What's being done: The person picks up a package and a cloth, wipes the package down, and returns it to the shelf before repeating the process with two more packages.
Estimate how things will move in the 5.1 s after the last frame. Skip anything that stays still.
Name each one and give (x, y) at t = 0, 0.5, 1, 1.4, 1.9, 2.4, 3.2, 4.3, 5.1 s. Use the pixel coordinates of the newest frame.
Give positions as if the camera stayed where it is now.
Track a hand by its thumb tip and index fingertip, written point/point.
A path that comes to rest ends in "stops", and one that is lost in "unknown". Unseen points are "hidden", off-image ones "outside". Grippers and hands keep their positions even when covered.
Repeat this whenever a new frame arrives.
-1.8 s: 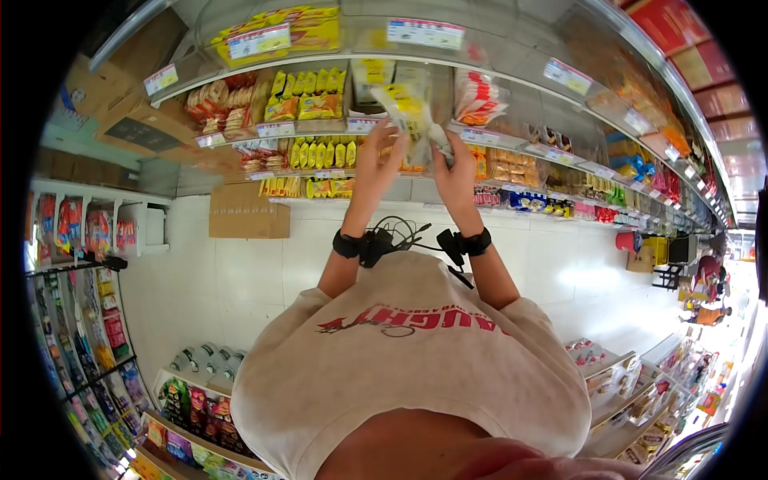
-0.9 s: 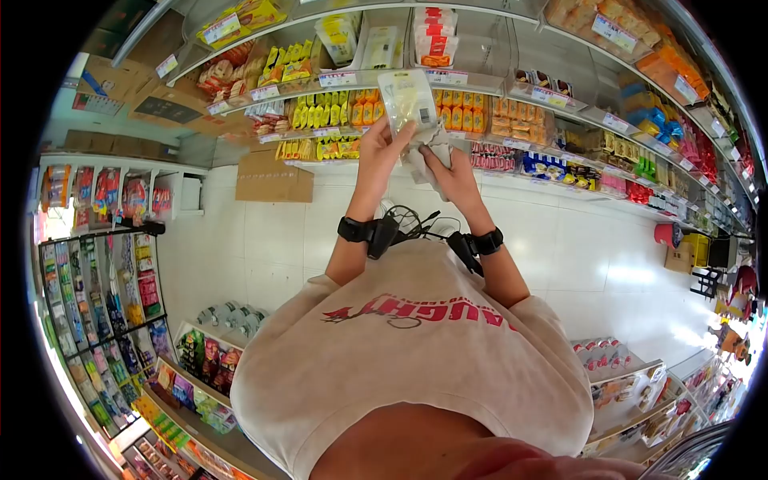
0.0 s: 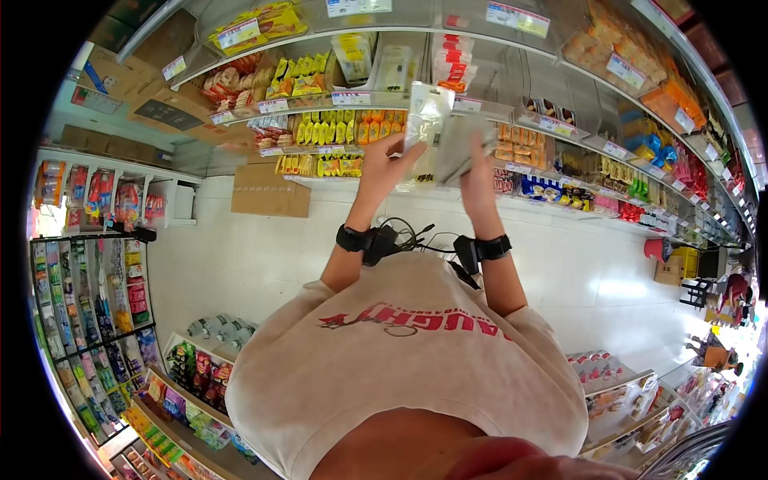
grey cloth: (463, 144) (397, 131) (355, 100) (378, 74) (403, 56) (393, 51) (371, 66) (397, 100) (450, 100)
clear snack packet with yellow label: (425, 132) (381, 106) (367, 79) (393, 57) (393, 59) stops
clear snack packet with yellow label: (353, 56) (353, 56) (353, 56) (353, 56) (353, 56) (353, 56) (340, 72) (384, 76) (437, 95)
left hand: (423, 148)/(421, 143) (343, 108)/(337, 95) (345, 84)/(368, 83) (373, 46)/(391, 57) (389, 49)/(398, 67) (345, 48)/(345, 46) (329, 74)/(327, 74) (365, 75)/(376, 95) (417, 96)/(428, 90)
right hand: (475, 135)/(466, 128) (387, 106)/(386, 106) (358, 102)/(362, 83) (378, 76)/(380, 57) (394, 58)/(405, 48) (381, 50)/(390, 46) (375, 55)/(378, 56) (391, 92)/(409, 74) (455, 97)/(465, 76)

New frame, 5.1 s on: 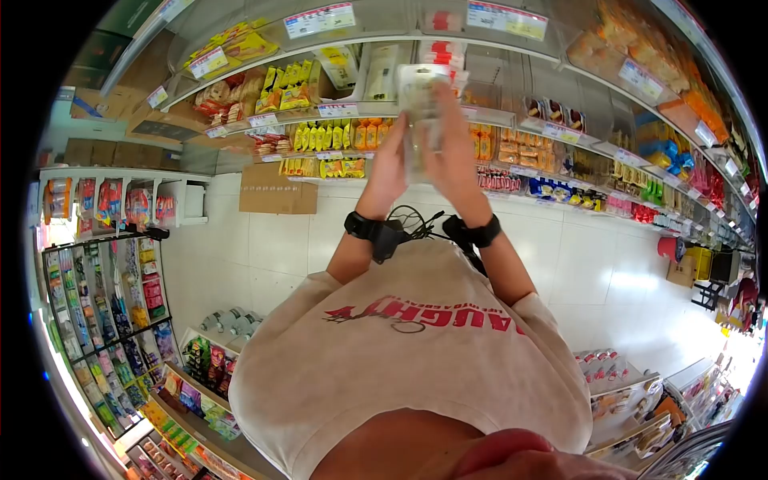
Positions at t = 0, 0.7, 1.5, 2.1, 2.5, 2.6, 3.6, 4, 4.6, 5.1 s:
grey cloth: (427, 126) (452, 128) (381, 117) (310, 131) (360, 99) (334, 101) (396, 61) (365, 69) (348, 69) (310, 75)
clear snack packet with yellow label: (421, 110) (442, 138) (373, 125) (298, 117) (323, 104) (336, 97) (386, 66) stops
clear snack packet with yellow label: (338, 65) (338, 65) (338, 65) (338, 65) (338, 65) (338, 65) (338, 65) (338, 65) (332, 70) (302, 103)
left hand: (394, 119)/(408, 108) (443, 156)/(439, 144) (348, 123)/(358, 107) (262, 123)/(277, 114) (298, 112)/(313, 103) (309, 107)/(330, 102) (377, 58)/(388, 63) (314, 61)/(313, 58) (332, 76)/(325, 68) (297, 93)/(293, 84)
right hand: (432, 123)/(444, 95) (459, 121)/(458, 111) (370, 124)/(371, 116) (298, 134)/(311, 120) (341, 108)/(355, 100) (329, 105)/(342, 88) (385, 57)/(392, 58) (369, 69)/(377, 71) (346, 55)/(360, 59) (294, 79)/(305, 74)

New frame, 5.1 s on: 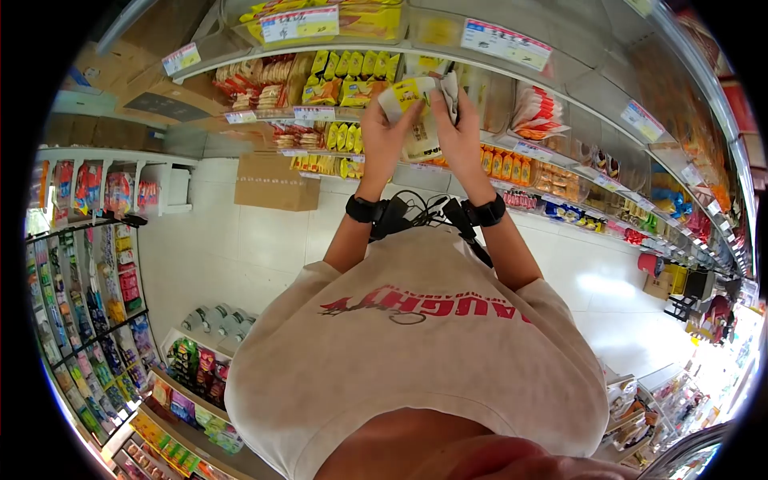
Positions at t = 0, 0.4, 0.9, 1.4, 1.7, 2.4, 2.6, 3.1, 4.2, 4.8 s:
grey cloth: (450, 94) (417, 149) (461, 139) (517, 170) (557, 188) (566, 210) (518, 236) (538, 192) (422, 120) (444, 130)
clear snack packet with yellow label: (415, 118) (388, 131) (455, 122) (501, 168) (518, 193) (542, 213) (532, 207) (504, 180) (405, 147) (428, 108)
left hand: (417, 106)/(408, 90) (380, 108)/(368, 96) (452, 141)/(468, 155) (493, 153)/(509, 149) (509, 178)/(522, 167) (533, 214)/(526, 202) (524, 205)/(521, 197) (495, 180)/(493, 175) (387, 145)/(410, 131) (407, 97)/(426, 93)
right hand: (435, 93)/(434, 86) (396, 151)/(401, 144) (465, 152)/(477, 114) (510, 189)/(509, 178) (548, 200)/(545, 182) (567, 209)/(552, 190) (527, 230)/(519, 210) (561, 189)/(536, 165) (415, 143)/(428, 110) (439, 135)/(434, 124)

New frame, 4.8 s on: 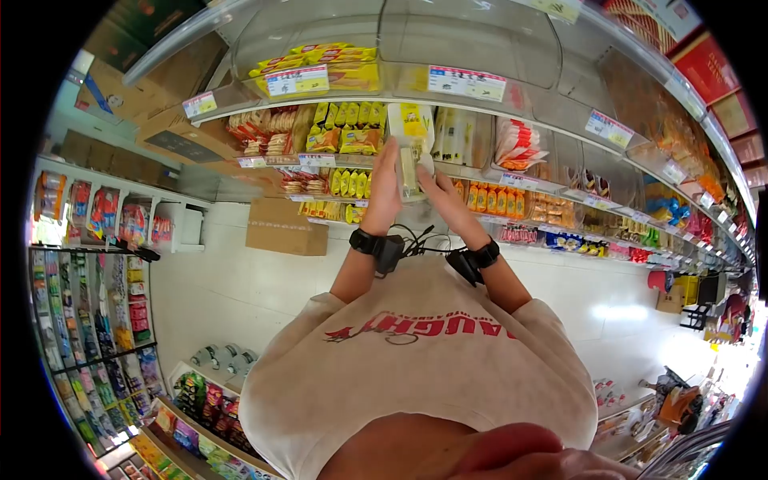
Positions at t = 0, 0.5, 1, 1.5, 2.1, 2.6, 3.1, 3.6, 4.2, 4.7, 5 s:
grey cloth: (427, 168) (458, 157) (472, 130) (466, 124) (454, 121) (445, 114) (472, 123) (383, 175) (389, 165) (396, 187) (445, 221)
clear snack packet with yellow label: (410, 149) (464, 141) (463, 129) (450, 127) (454, 133) stops
clear snack packet with yellow label: (414, 119) (414, 119) (414, 119) (414, 119) (414, 119) (408, 116) (411, 129) (356, 173) (369, 177) (374, 163) (421, 168)
left hand: (392, 141)/(409, 136) (436, 128)/(460, 132) (458, 128)/(459, 137) (461, 158)/(458, 158) (406, 115)/(393, 101) (413, 117)/(396, 100) (409, 129)/(403, 126) (335, 149)/(314, 137) (342, 178)/(367, 166) (350, 171)/(374, 160) (410, 172)/(421, 174)
right hand: (422, 173)/(420, 164) (457, 153)/(463, 145) (466, 129)/(475, 119) (457, 128)/(467, 118) (446, 125)/(459, 103) (436, 117)/(439, 109) (461, 120)/(461, 119) (367, 184)/(368, 167) (371, 170)/(379, 143) (399, 196)/(395, 170) (446, 200)/(442, 190)

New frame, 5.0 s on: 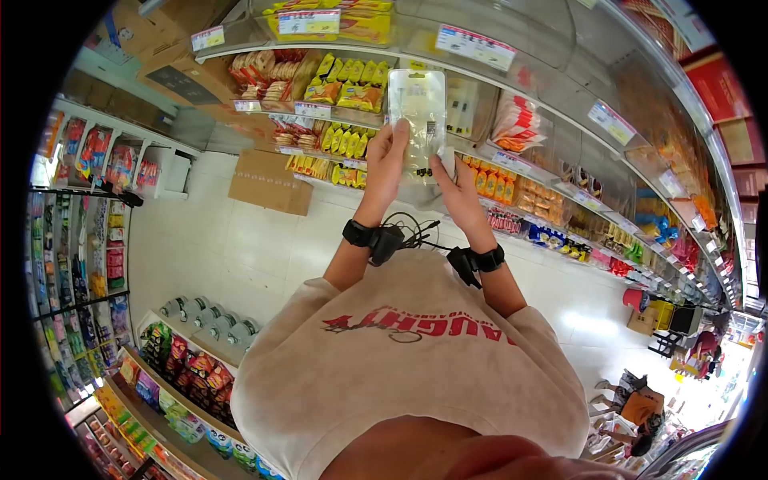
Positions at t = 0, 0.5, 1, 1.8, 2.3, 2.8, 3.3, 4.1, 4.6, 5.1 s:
grey cloth: (432, 180) (517, 176) (514, 155) (470, 155) (409, 141) (406, 159) (444, 149) (438, 111) (449, 92) (469, 101)
clear snack packet with yellow label: (416, 126) (484, 171) (483, 184) (441, 146) (393, 128) (389, 121) (431, 120) (458, 104) stops
clear snack packet with yellow label: (417, 82) (417, 82) (417, 82) (417, 82) (417, 82) (417, 82) (417, 82) (417, 82) (415, 89) (415, 105)
left hand: (404, 125)/(415, 130) (492, 180)/(484, 155) (484, 200)/(478, 174) (434, 148)/(418, 122) (387, 133)/(395, 135) (384, 133)/(391, 137) (424, 122)/(425, 132) (425, 72)/(419, 57) (417, 75)/(411, 68) (417, 108)/(410, 91)
right hand: (437, 158)/(434, 149) (510, 170)/(501, 161) (513, 170)/(509, 154) (455, 148)/(451, 142) (390, 144)/(404, 124) (395, 168)/(406, 151) (435, 146)/(441, 139) (442, 119)/(442, 109) (448, 86)/(449, 81) (461, 92)/(456, 94)

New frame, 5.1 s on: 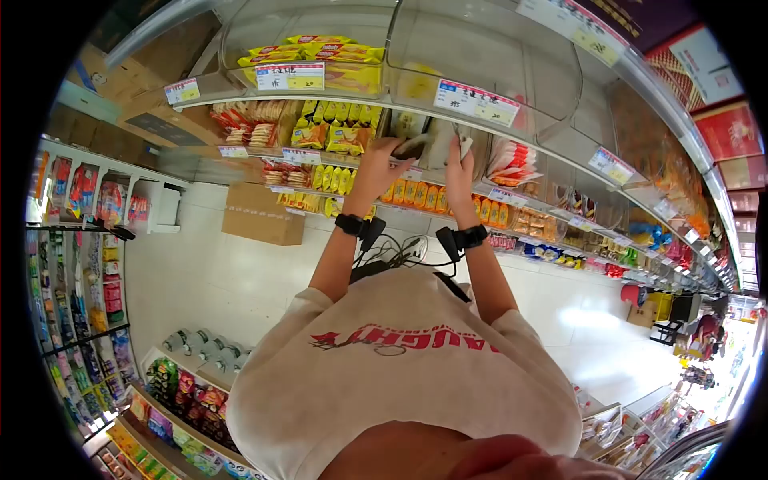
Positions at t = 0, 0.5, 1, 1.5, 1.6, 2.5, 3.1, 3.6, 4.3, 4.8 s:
grey cloth: (464, 145) (399, 171) (395, 200) (391, 191) (405, 199) (514, 273) (473, 311) (498, 246) (460, 215) (406, 210)
clear snack packet with yellow label: (408, 148) (377, 172) (388, 195) (404, 216) (412, 219) (485, 240) (445, 266) (454, 228) (418, 216) (408, 186)
left hand: (411, 156)/(404, 138) (358, 160)/(357, 161) (347, 190)/(326, 177) (380, 191)/(406, 178) (388, 195)/(415, 182) (501, 260)/(487, 233) (443, 289)/(466, 258) (459, 254)/(459, 241) (411, 237)/(411, 215) (388, 183)/(407, 180)
right hand: (456, 137)/(450, 136) (384, 172)/(387, 157) (376, 198)/(381, 191) (393, 193)/(385, 177) (402, 194)/(397, 174) (502, 270)/(503, 254) (475, 322)/(468, 299) (503, 248)/(497, 233) (442, 208)/(450, 195) (396, 220)/(406, 189)

